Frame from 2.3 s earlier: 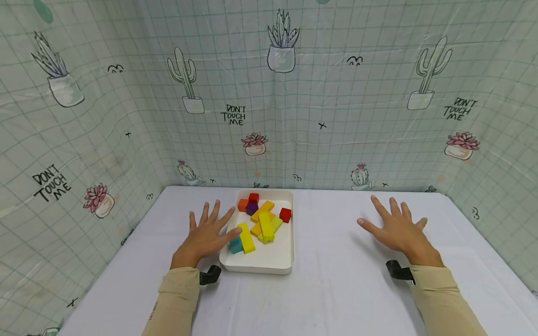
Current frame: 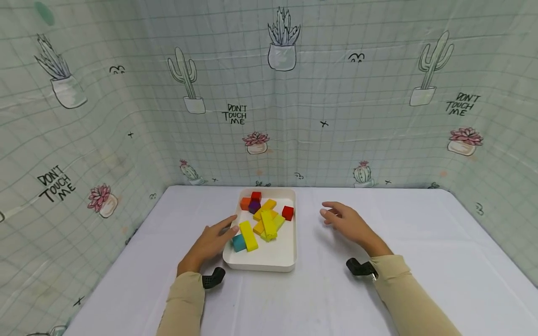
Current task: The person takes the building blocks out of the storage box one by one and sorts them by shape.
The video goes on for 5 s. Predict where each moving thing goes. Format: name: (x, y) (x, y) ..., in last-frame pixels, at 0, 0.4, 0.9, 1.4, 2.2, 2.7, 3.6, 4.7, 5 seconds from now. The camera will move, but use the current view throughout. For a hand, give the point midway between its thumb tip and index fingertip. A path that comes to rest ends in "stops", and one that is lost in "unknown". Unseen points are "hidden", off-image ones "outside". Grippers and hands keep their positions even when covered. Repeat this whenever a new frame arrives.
right hand: (322, 207) (308, 204) (288, 201) (277, 207) (269, 215) (268, 218) stops

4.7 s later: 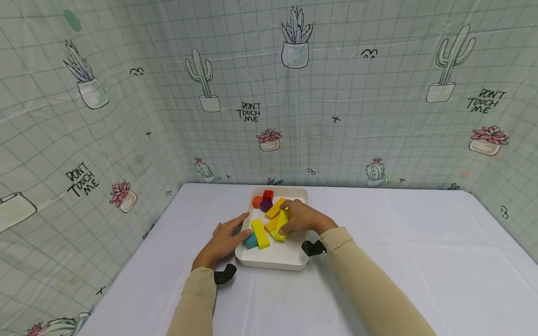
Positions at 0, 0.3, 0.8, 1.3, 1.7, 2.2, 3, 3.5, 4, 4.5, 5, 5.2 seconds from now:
bright yellow rectangular block: (282, 224) (282, 224) (282, 225) (283, 221) (290, 215) (299, 210) (322, 207) (334, 206) (338, 208) (333, 212) stops
right hand: (281, 220) (281, 217) (280, 215) (283, 210) (291, 203) (301, 198) (327, 192) (338, 192) (344, 195) (336, 199) stops

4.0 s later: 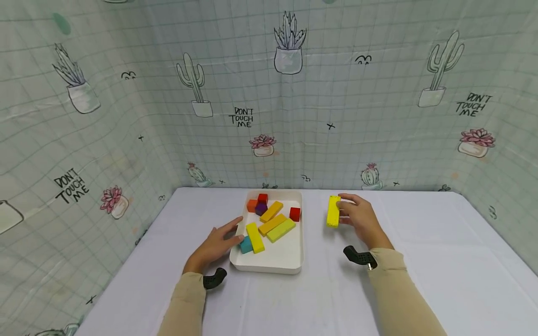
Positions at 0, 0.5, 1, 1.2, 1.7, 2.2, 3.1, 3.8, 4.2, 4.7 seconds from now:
bright yellow rectangular block: (333, 211) (327, 215) stops
right hand: (338, 198) (331, 202) (329, 205) (328, 205) (328, 206) (329, 205) (333, 208) (334, 210) (334, 210) (328, 202)

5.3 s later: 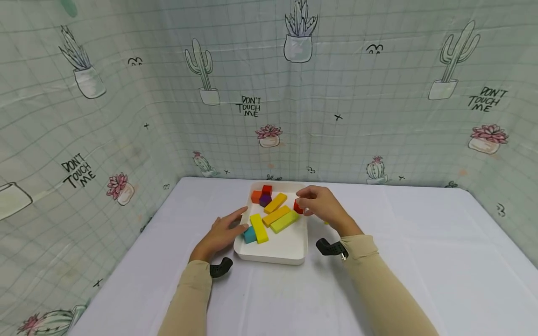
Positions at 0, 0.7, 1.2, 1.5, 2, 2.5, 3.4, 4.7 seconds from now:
right hand: (298, 199) (287, 212) (289, 214) (287, 218) (289, 223) (289, 223) (291, 223) (286, 199)

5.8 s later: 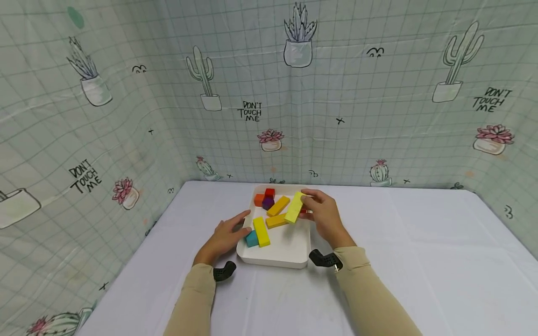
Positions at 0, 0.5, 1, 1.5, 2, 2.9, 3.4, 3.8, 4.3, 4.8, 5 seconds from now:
pale lime-yellow rectangular block: (294, 208) (302, 209) (304, 211) (306, 210) (310, 209) (322, 212) (337, 213) (347, 211) stops
right hand: (303, 194) (309, 195) (310, 198) (312, 198) (316, 198) (327, 201) (341, 203) (351, 200) stops

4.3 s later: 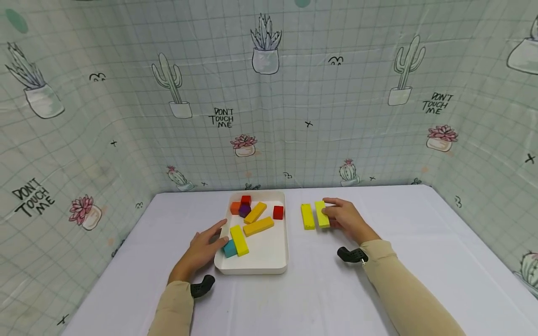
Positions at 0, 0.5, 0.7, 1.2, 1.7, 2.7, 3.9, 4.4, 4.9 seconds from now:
right hand: (324, 203) (323, 203) (322, 203) (320, 206) (320, 208) (315, 201) (273, 205) (258, 209) (245, 217)

